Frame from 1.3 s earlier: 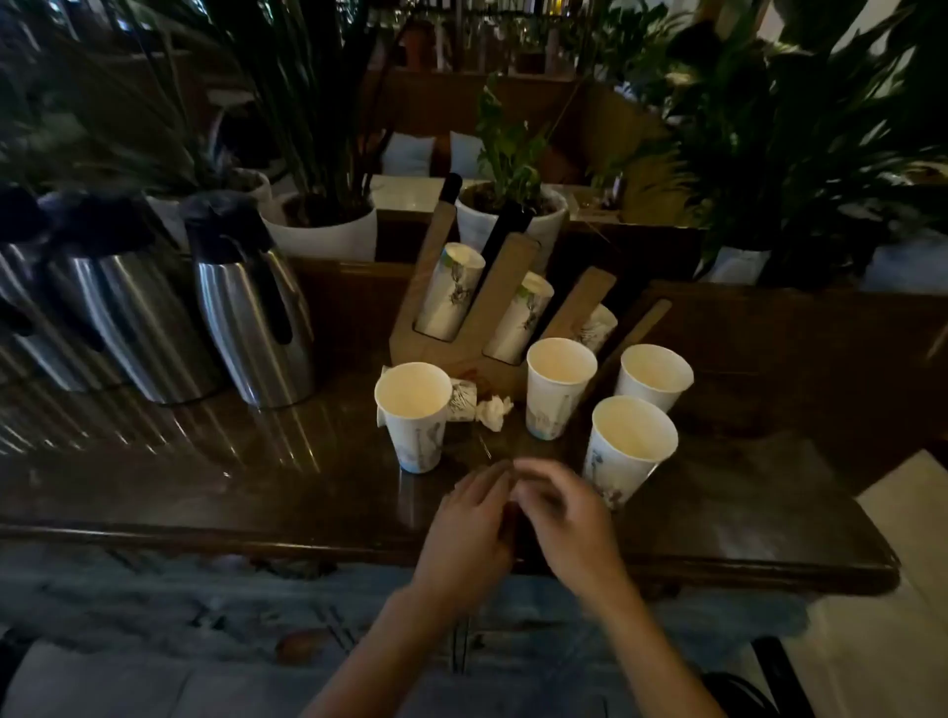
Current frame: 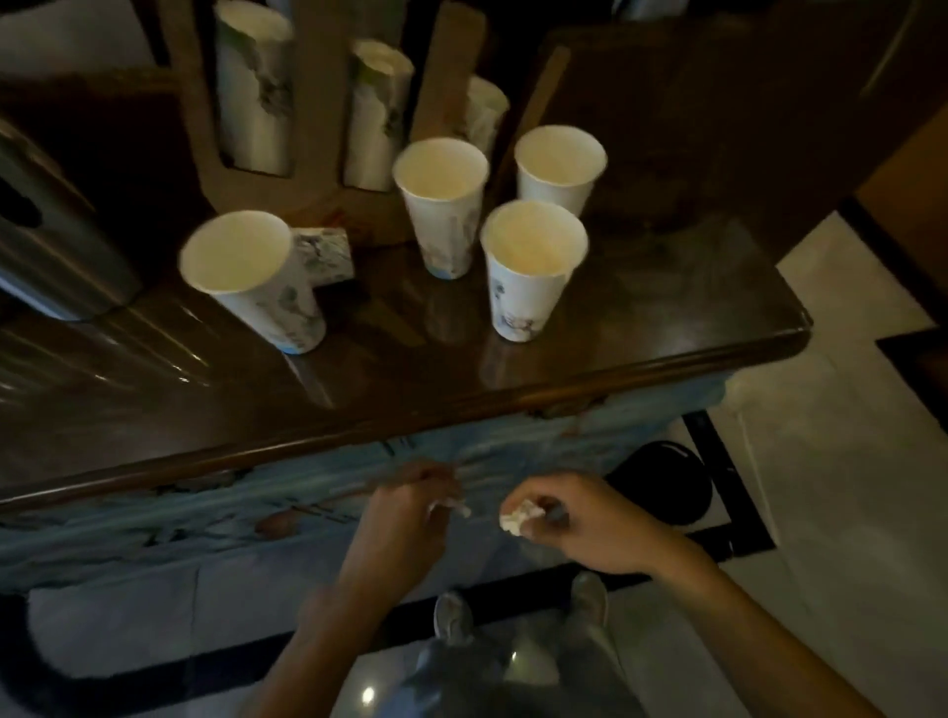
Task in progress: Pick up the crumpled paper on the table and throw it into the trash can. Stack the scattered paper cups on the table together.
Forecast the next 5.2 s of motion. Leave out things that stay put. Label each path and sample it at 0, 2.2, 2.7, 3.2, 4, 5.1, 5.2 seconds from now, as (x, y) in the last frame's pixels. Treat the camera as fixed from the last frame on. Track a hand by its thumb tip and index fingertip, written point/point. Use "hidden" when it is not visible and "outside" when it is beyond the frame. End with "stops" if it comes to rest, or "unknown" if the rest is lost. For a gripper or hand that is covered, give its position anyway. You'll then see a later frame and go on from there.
white printed paper cup: (259, 281) (259, 281) (259, 281) (259, 281) (151, 322) (293, 289) (304, 288)
white printed paper cup: (318, 255) (318, 255) (318, 255) (318, 255) (246, 227) (295, 253) (308, 250)

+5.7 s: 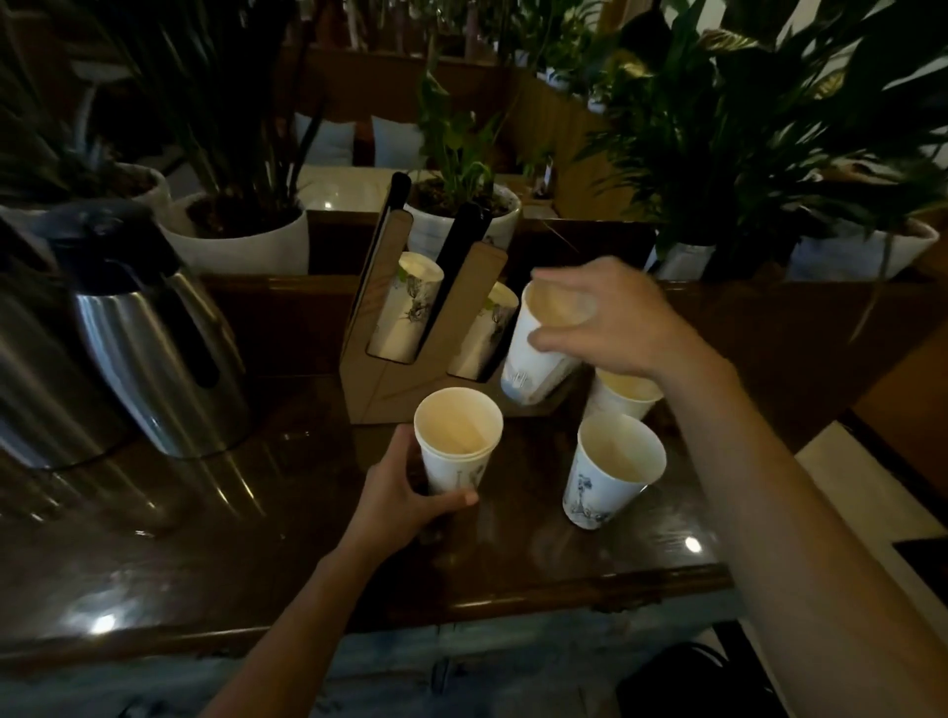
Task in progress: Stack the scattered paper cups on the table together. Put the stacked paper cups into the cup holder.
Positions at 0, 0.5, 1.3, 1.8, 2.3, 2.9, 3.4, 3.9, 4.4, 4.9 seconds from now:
white printed paper cup: (456, 459) (489, 461) (489, 460) (491, 459) (493, 464) (489, 467) (496, 466) (471, 441) (485, 348) (578, 158)
white printed paper cup: (544, 340) (480, 407) (482, 416) (492, 415) hidden hidden hidden hidden hidden hidden
white printed paper cup: (610, 469) (610, 469) (601, 474) (615, 348) (507, 397) (489, 413) hidden hidden hidden hidden
white printed paper cup: (622, 394) (622, 394) (622, 394) (622, 394) (622, 394) (611, 403) (554, 351) (517, 415) hidden hidden
left hand: (475, 501)/(441, 423) (512, 491)/(480, 417) (511, 493)/(473, 407) (508, 490)/(476, 408) (516, 491)/(476, 406) (513, 498)/(476, 418) (515, 496)/(485, 417) (491, 481)/(428, 410) (480, 437)/(432, 342) (438, 389)/(432, 348)
right hand: (528, 340)/(531, 267) (463, 428)/(474, 368) (601, 487)/(575, 402) (648, 376)/(597, 273) (535, 425)/(451, 372) (583, 405)/(602, 338) (532, 348)/(510, 272) (478, 442)/(486, 369) (458, 386)/(530, 275) (539, 145)/(647, 136)

